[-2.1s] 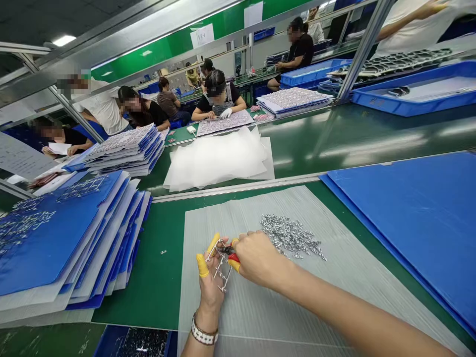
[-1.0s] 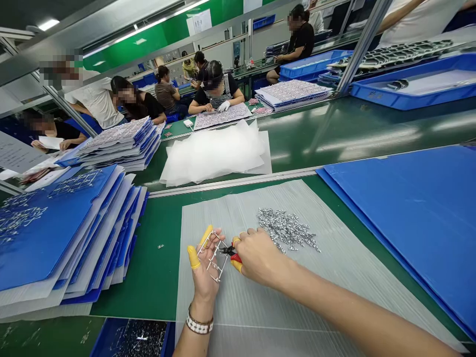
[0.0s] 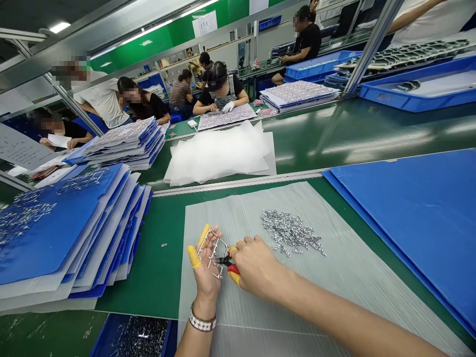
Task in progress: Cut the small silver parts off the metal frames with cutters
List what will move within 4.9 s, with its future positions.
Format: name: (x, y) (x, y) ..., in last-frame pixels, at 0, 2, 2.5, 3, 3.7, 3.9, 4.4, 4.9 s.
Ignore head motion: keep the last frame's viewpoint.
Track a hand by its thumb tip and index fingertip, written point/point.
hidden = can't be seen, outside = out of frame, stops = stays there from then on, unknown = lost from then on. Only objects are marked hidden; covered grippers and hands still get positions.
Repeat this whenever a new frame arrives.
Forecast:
red-handled cutters: (229, 264) (250, 262) (253, 267) (254, 265) (257, 253) (258, 238) (251, 243) (259, 242)
small silver part: hidden (215, 264) (215, 264) (205, 264) (210, 260) (224, 253) (237, 246) (245, 244)
left hand: (189, 243)/(210, 228) (148, 297)/(146, 293) (214, 267)/(214, 259) (204, 263)/(201, 260) (205, 262)/(204, 258) (220, 254)/(217, 250) (235, 246)/(233, 245) (245, 243)/(242, 242)
right hand: (230, 267)/(236, 259) (258, 260)/(248, 261) (261, 263)/(250, 261) (263, 263)/(249, 261) (259, 256)/(247, 250) (249, 245)/(241, 229) (238, 247)/(236, 230) (245, 245)/(244, 228)

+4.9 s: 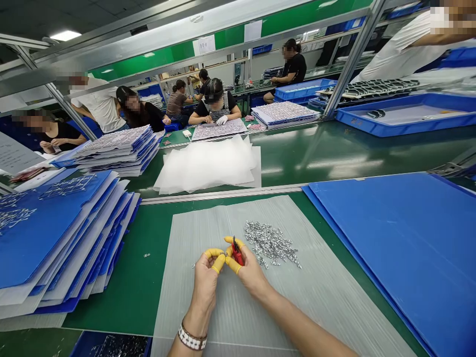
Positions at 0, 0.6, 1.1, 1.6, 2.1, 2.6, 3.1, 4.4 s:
red-handled cutters: (237, 253) (233, 256) (204, 260) (202, 264) (206, 259) (206, 259) (204, 260) (223, 242)
small silver part: (225, 255) (235, 252) (241, 250) (241, 250) (241, 250) (241, 250) (241, 250) hidden
small silver part: hidden (194, 264) (193, 260) (189, 263) (191, 262) (188, 263) (182, 272) (208, 254)
left hand: (224, 254)/(222, 253) (200, 262)/(203, 261) (194, 263)/(192, 267) (190, 265)/(191, 271) (186, 269)/(189, 269) (185, 265)/(183, 265) (184, 266)/(181, 263) (205, 253)/(204, 251)
right hand: (224, 255)/(225, 239) (237, 258)/(229, 247) (212, 262)/(209, 257) (212, 266)/(209, 259) (211, 261)/(210, 257) (213, 259)/(206, 253) (212, 261)/(206, 257) (213, 243)/(213, 234)

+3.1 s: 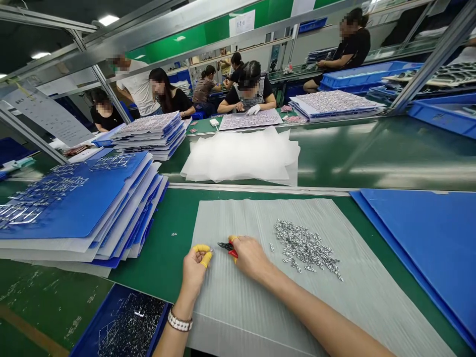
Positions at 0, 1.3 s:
red-handled cutters: (230, 249) (257, 235)
small silver part: (208, 256) (240, 245)
left hand: (212, 251)/(208, 248) (237, 243)/(235, 240)
right hand: (239, 252)/(232, 246) (246, 234)/(244, 226)

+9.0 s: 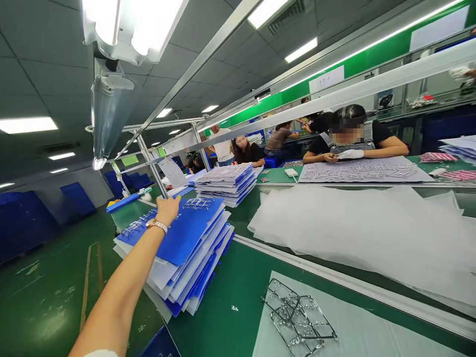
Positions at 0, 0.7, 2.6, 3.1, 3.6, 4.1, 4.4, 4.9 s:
silver metal frame: (286, 305) (286, 305) (286, 305) (286, 305) (304, 317) (285, 307) (285, 310) (285, 315)

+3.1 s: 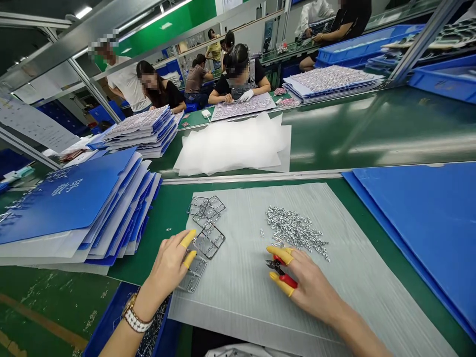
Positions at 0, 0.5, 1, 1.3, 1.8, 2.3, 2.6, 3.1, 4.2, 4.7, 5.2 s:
red-handled cutters: (282, 272) (286, 274) (312, 280) (301, 276) (296, 275) (308, 269) (294, 247) (261, 231) (280, 270) (301, 280) (290, 284)
silver metal frame: (199, 207) (210, 207) (203, 209) (204, 211) (204, 214) (196, 198) (172, 177) (238, 258) (246, 282) (227, 267) (232, 270)
left hand: (190, 251)/(196, 232) (212, 211)/(211, 213) (206, 199)/(202, 197) (206, 207)/(203, 203) (205, 208)/(201, 204) (187, 197)/(186, 197) (163, 190)/(162, 185) (226, 262)/(227, 267) (224, 258)/(241, 244) (210, 250)/(223, 233) (205, 247)/(232, 238)
right hand: (276, 270)/(268, 251) (280, 270)/(270, 251) (302, 278)/(294, 257) (292, 275)/(285, 254) (287, 275)/(280, 254) (302, 267)/(294, 247) (290, 246)/(285, 234) (266, 234)/(262, 229) (262, 274)/(271, 273) (288, 276)/(282, 255) (277, 285)/(270, 259)

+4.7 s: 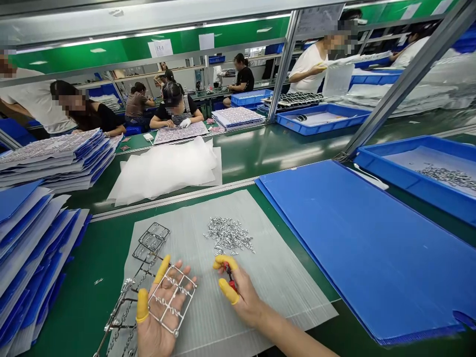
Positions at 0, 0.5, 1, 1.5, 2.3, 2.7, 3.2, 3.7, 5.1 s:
red-handled cutters: (231, 280) (224, 288) (188, 281) (187, 279) (187, 278) (188, 290) (185, 292) (185, 292) (196, 292)
silver metal frame: (173, 298) (175, 300) (172, 298) (170, 297) (171, 294) (175, 289) (173, 289) (174, 290) (176, 280)
left hand: (148, 287)/(165, 261) (141, 286)/(172, 263) (142, 287)/(172, 263) (143, 288)/(171, 264) (147, 286)/(173, 262) (144, 282)/(173, 260) (145, 282)/(173, 261) (147, 283)/(174, 261) (146, 272)/(174, 254)
right hand: (221, 281)/(216, 263) (214, 295)/(207, 271) (188, 287)/(196, 274) (186, 284)/(195, 272) (190, 281)/(198, 270) (187, 294)/(194, 278) (184, 299)/(190, 277) (186, 295)/(193, 281) (199, 295)/(205, 284)

